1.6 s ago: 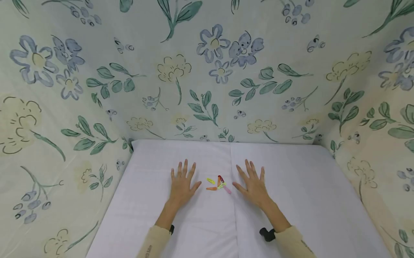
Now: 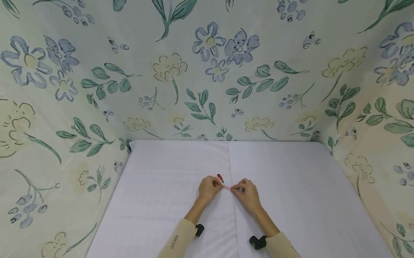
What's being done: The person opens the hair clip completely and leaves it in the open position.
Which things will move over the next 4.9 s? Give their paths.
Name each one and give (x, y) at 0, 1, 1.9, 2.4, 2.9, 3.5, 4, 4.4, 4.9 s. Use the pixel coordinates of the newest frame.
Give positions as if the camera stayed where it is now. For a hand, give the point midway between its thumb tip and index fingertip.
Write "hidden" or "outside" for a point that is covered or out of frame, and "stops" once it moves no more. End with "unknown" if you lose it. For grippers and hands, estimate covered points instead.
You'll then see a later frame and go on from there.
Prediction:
pink hair clip: (226, 188) (223, 182) (221, 179) (218, 176) (215, 167) stops
left hand: (225, 187) (222, 183) (220, 178) (217, 175) (213, 166) (213, 166) (212, 166) (211, 167) (208, 175)
right hand: (235, 190) (230, 183) (229, 179) (226, 177) (222, 168) (221, 166) (221, 167) (222, 167) (226, 174)

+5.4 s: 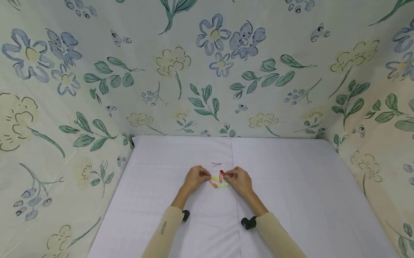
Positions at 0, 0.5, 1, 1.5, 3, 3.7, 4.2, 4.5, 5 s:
dark red hair clip: (223, 173) (223, 173) (221, 177) (219, 176) (216, 170) stops
left hand: (213, 178) (216, 175) (220, 176) (218, 175) (216, 172) stops

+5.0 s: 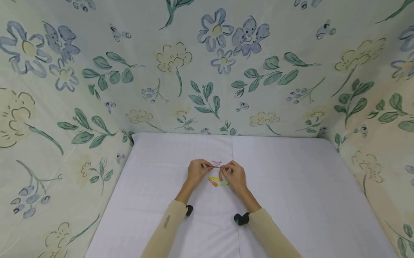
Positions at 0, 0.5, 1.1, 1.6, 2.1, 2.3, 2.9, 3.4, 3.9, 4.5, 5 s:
left hand: (215, 167) (216, 167) (216, 166) (214, 167) (220, 173) (224, 173) (220, 175) (221, 175) (220, 175) (218, 172) (217, 173)
right hand: (224, 169) (225, 169) (225, 168) (226, 169) (226, 177) (225, 178) (227, 178) (228, 176) (225, 175) stops

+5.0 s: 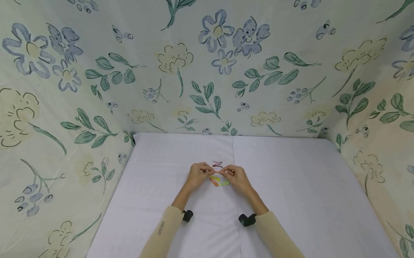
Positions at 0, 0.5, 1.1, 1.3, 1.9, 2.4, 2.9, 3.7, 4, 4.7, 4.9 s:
left hand: (218, 172) (218, 171) (217, 171) (218, 171) (217, 171) (216, 171) (216, 171) (216, 179) (217, 181) (216, 185) (216, 185)
right hand: (224, 174) (224, 174) (225, 173) (225, 173) (225, 171) (225, 170) (225, 171) (224, 179) (223, 184) (222, 188) (222, 187)

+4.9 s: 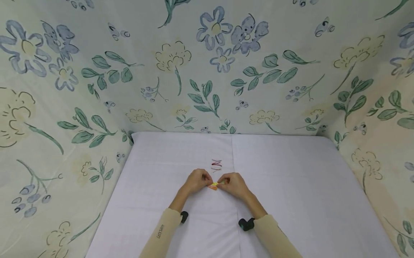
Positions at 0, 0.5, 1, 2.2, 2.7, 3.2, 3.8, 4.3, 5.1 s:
yellow hair clip: (215, 184) (214, 182) (215, 180) (217, 171) (216, 170) (217, 170) (217, 172) stops
left hand: (215, 184) (215, 182) (215, 180) (217, 172) (216, 172) (215, 173) (215, 174) (215, 175) (216, 179)
right hand: (221, 186) (221, 184) (221, 182) (223, 173) (223, 172) (225, 172) (225, 174) (224, 175) (228, 176)

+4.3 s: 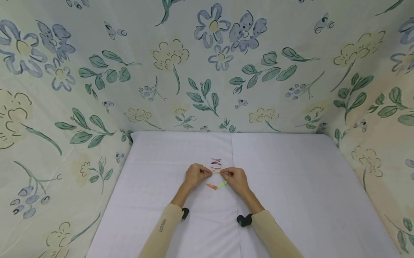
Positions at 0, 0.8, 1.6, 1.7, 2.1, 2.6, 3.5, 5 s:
light green hair clip: (222, 185) (222, 185) (220, 184) (219, 183) (217, 179) (218, 174) stops
orange hair clip: (212, 186) (212, 186) (207, 197) stops
left hand: (215, 174) (216, 178) (214, 195) (216, 189) (218, 181) (218, 177) stops
right hand: (224, 174) (228, 175) (228, 182) (227, 181) (223, 178) stops

